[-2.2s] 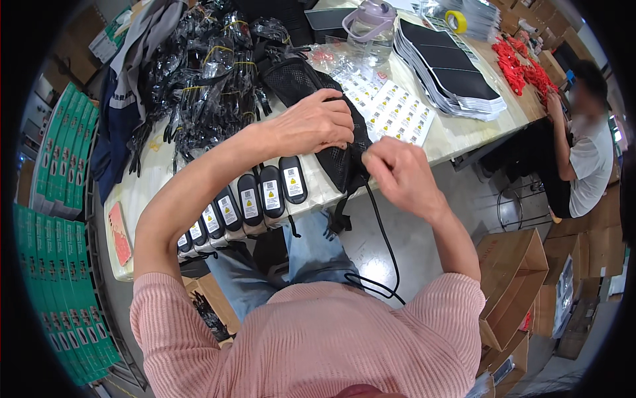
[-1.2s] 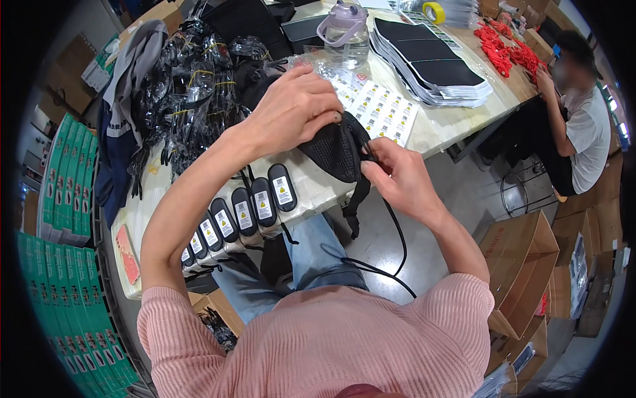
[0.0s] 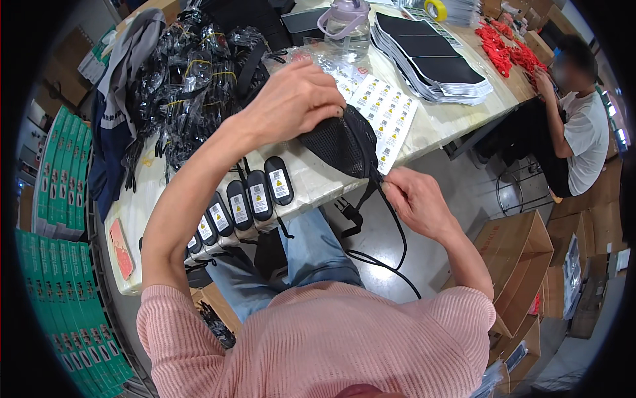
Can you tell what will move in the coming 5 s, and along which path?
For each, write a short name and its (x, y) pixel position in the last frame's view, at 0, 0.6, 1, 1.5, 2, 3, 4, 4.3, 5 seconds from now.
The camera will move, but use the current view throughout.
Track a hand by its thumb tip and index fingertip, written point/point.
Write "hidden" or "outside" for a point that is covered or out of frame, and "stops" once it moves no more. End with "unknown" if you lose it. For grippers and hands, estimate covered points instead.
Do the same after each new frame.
black mesh waist bag: (328, 131) (324, 135) (326, 113) (353, 106) (373, 151) (408, 206) (408, 250) (417, 239) (423, 318)
left hand: (338, 114)/(338, 108) (354, 127)/(352, 122) (286, 86)/(277, 66) (336, 114)/(346, 107) (365, 166)/(346, 139) (397, 230)/(397, 192) (415, 258)/(402, 222) (413, 253)/(399, 213) (224, 341)/(227, 340)
right hand: (391, 187)/(398, 192) (359, 147)/(364, 129) (353, 108)/(357, 105) (404, 117)/(387, 105) (412, 145)/(403, 127) (446, 169)/(413, 170) (407, 238)/(402, 216) (420, 232)/(414, 198) (416, 305)/(411, 296)

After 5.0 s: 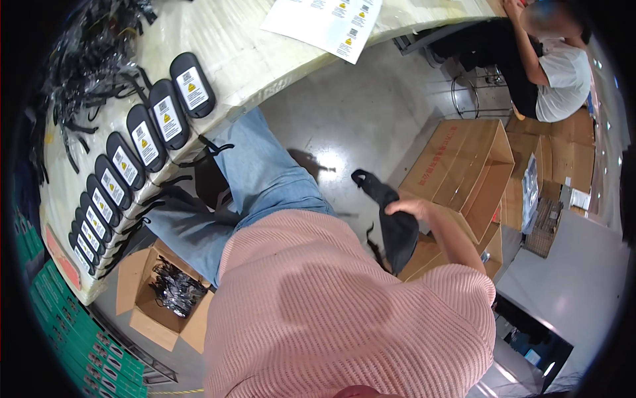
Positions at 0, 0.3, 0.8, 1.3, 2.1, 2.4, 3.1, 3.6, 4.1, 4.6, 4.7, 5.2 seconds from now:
black mesh waist bag: (396, 227) (373, 220) (363, 203) (373, 216) (344, 216) (334, 219) (321, 223) (313, 224) (305, 245) (242, 265) (191, 259) (190, 285)
left hand: (194, 290)/(195, 286) (214, 291)/(218, 290) (232, 309)/(241, 310) (226, 318)/(239, 324) (219, 226)/(240, 252) (234, 222)/(255, 253) (203, 232)/(237, 258) (195, 234)/(230, 258) (150, 243)/(178, 259) (120, 301)/(132, 301) (120, 301)/(133, 298) (115, 262)/(135, 260)
right hand: (388, 212)/(379, 200) (374, 238)/(365, 241) (371, 232)/(363, 231) (386, 250)/(374, 240) (366, 247)/(354, 212) (354, 251)/(337, 195) (351, 247)/(323, 197) (270, 198)/(280, 201) (260, 152)/(248, 154) (182, 240)/(191, 250) (187, 265)/(198, 274) (195, 287)/(204, 288)

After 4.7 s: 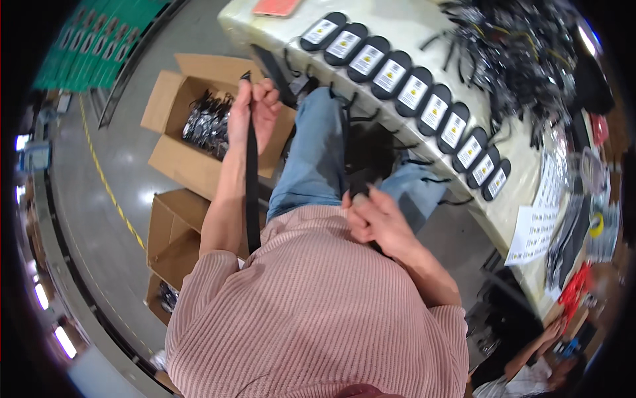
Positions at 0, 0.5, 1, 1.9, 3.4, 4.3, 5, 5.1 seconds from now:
black mesh waist bag: (364, 197) (318, 192) (330, 194) (319, 198) (333, 214) (326, 220) (327, 218) (331, 218)
left hand: (239, 80)/(251, 102) (315, 85)/(329, 118) (315, 166)/(316, 150) (265, 270)/(268, 272) (309, 185)/(318, 196) (312, 233)/(315, 223) (327, 215)/(321, 212) (326, 212)/(320, 213)
right hand: (358, 195)/(346, 205) (309, 195)/(304, 202) (313, 199)/(325, 209) (302, 203)/(318, 209) (326, 225)/(328, 211) (326, 224)/(328, 217) (336, 230)/(337, 206) (338, 229)/(339, 204)

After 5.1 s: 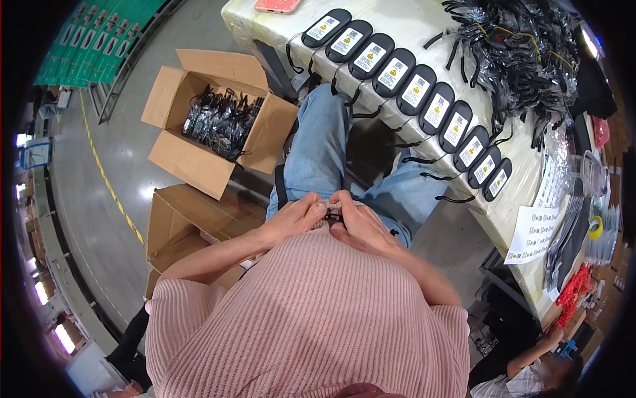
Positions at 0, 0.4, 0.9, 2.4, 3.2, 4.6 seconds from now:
left hand: (326, 208)/(320, 209) (321, 199)/(315, 208) (323, 197)/(313, 205) (336, 202)/(332, 193) (323, 193)/(332, 182) (325, 194)/(339, 190)
right hand: (338, 226)/(340, 201) (342, 228)/(342, 204) (342, 228)/(344, 207) (329, 226)/(334, 198) (324, 229)/(330, 205) (325, 229)/(327, 201)

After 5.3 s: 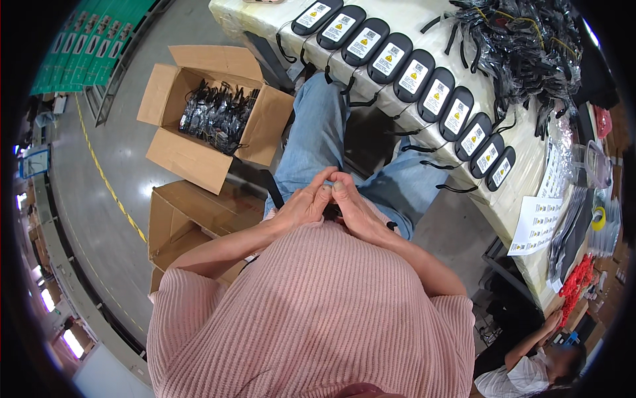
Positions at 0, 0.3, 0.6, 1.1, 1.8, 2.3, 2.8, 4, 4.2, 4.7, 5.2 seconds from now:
black mesh waist bag: (331, 211) (338, 224) (349, 227) (358, 227) (359, 228) (321, 220) (305, 221) (317, 218) (323, 215) (403, 234) (403, 234)
left hand: (332, 188)/(332, 167) (330, 206)/(331, 187) (308, 229)/(316, 209) (292, 226)/(299, 212) (239, 260)/(247, 242) (266, 268)/(273, 258) (271, 246)/(268, 239) (258, 229)/(254, 224) (269, 221)/(271, 214) (310, 188)/(305, 187) (304, 179)/(301, 174)
right hand: (340, 179)/(329, 180) (346, 195)/(337, 188) (366, 215)/(359, 204) (380, 213)/(376, 200) (386, 259)/(388, 240) (396, 252)/(398, 226) (391, 241)/(393, 233) (395, 241)/(393, 223) (389, 230)/(386, 220) (384, 217)/(383, 215) (403, 207)/(402, 204)

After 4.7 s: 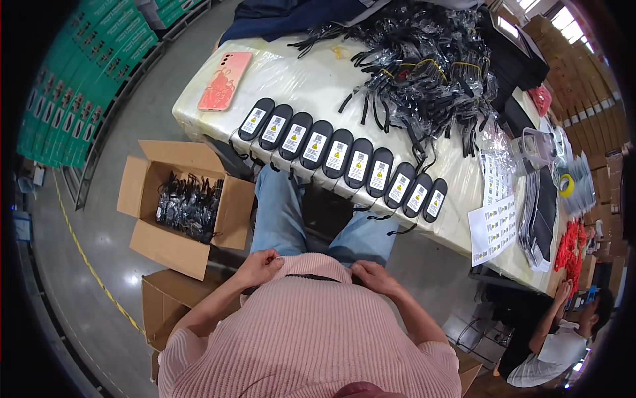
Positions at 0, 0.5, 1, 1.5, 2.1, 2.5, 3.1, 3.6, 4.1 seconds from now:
clear plastic bags with red print: (493, 139) (493, 139) (493, 139) (493, 139) (493, 139) (493, 139) (488, 135) (499, 124) (496, 59)
left hand: (282, 263)/(278, 263) (275, 256)/(271, 253) (263, 272)/(264, 258) outside outside outside (313, 223)/(310, 218) (302, 224)/(299, 222) (328, 211)/(325, 205)
right hand: (350, 273)/(351, 272) (367, 260)/(366, 258) (375, 284)/(374, 277) (365, 229)/(364, 220) (387, 213)/(389, 204) (430, 206)/(435, 197) (484, 136)/(511, 128) (500, 133)/(512, 127) (501, 77)/(505, 55)

